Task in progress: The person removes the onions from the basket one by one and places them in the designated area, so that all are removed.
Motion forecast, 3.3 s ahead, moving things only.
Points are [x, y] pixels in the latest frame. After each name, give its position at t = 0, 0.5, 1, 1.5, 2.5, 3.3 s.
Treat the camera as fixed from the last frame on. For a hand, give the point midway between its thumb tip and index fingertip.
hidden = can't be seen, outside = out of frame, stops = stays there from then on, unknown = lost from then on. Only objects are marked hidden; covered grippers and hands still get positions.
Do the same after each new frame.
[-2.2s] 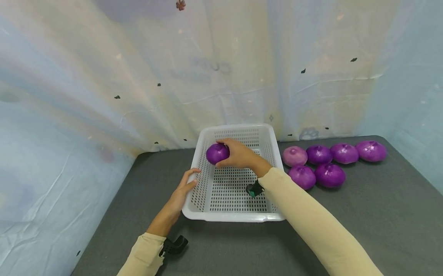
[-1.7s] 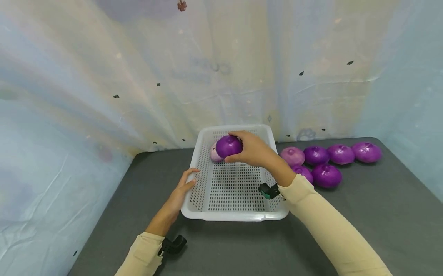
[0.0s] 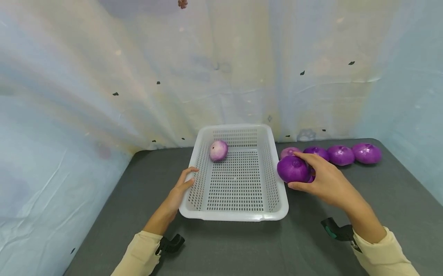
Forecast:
large dark purple onion: [293, 169] [322, 159] [353, 159] [355, 170] [354, 173] [353, 174]
right hand: [291, 168] [318, 157] [351, 156] [355, 167] [352, 170] [351, 171]

